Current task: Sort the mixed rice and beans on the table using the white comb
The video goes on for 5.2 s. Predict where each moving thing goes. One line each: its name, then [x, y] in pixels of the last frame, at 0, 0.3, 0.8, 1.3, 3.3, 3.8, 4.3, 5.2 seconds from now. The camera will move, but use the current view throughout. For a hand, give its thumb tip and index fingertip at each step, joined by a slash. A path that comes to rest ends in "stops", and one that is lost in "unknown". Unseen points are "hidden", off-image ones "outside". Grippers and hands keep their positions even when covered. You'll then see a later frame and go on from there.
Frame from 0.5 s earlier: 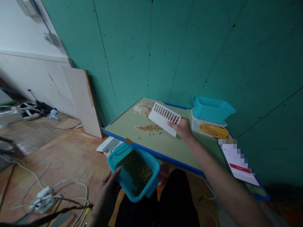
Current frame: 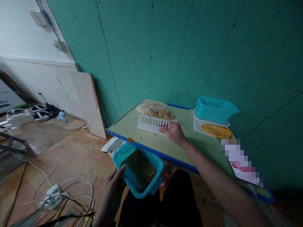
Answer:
white slotted comb: [154, 125] [157, 122] [155, 127] [163, 128] [153, 139] [148, 123] [146, 123] [142, 130]
teal container with green and yellow beans: [139, 170] [139, 170] [141, 171] [150, 174] [136, 163] [132, 160] [131, 160] hidden
left hand: [126, 165]/[127, 164] [126, 165]/[128, 166] [128, 166]/[130, 164] [137, 167]/[140, 166] [123, 158]/[125, 162] [120, 157]/[122, 161] [119, 156]/[121, 160] unknown
right hand: [159, 129]/[159, 127] [162, 126]/[162, 124] [159, 131]/[161, 129] [169, 132]/[167, 130] [160, 145]/[157, 143] [153, 128]/[153, 128] [151, 127]/[150, 127] [147, 135]/[146, 133]

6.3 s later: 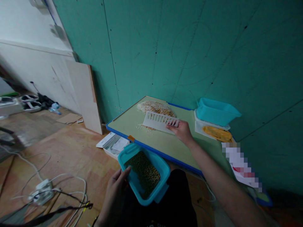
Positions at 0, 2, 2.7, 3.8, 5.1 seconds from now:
white slotted comb: [161, 122] [160, 128] [169, 137] [161, 140] [184, 128]
teal container with green and yellow beans: [144, 173] hidden [144, 168] [140, 165] [146, 176]
right hand: [165, 126]/[167, 126] [165, 132]/[167, 131] [174, 141]/[175, 142] [167, 142]/[168, 143] [189, 132]/[188, 133]

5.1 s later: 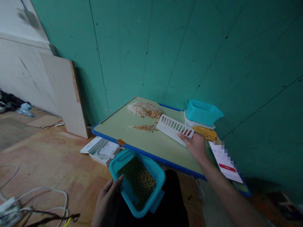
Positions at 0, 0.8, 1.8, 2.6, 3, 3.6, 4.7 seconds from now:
white slotted comb: [175, 129] [171, 136] [163, 147] [171, 132] [165, 132] [158, 132] [153, 140]
teal container with green and yellow beans: [137, 182] [138, 183] [136, 178] [135, 179] [135, 179] [133, 177] [134, 175]
left hand: [127, 175]/[126, 173] [127, 175]/[126, 172] [122, 173]/[125, 177] [121, 172]/[123, 171] [121, 173]/[123, 171] [120, 172]/[120, 176] [121, 170]/[122, 173]
right hand: [180, 133]/[179, 134] [176, 139]/[176, 139] [168, 152]/[168, 153] [176, 136]/[176, 136] [169, 136]/[169, 136] [163, 135]/[164, 137] [158, 145]/[160, 145]

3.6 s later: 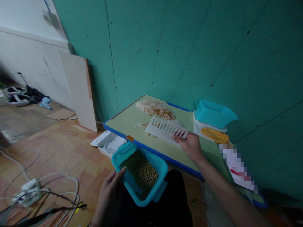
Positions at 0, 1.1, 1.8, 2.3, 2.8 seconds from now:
white slotted comb: [167, 131] [162, 139] [170, 121] [156, 119] [155, 120]
left hand: [128, 167]/[128, 171] [130, 165]/[130, 168] [130, 167]/[132, 165] [130, 169]/[133, 167] [131, 169]/[131, 171]
right hand: [172, 135]/[172, 137] [167, 144]/[168, 145] [174, 126]/[175, 124] [160, 122]/[162, 120] [161, 124]/[162, 121]

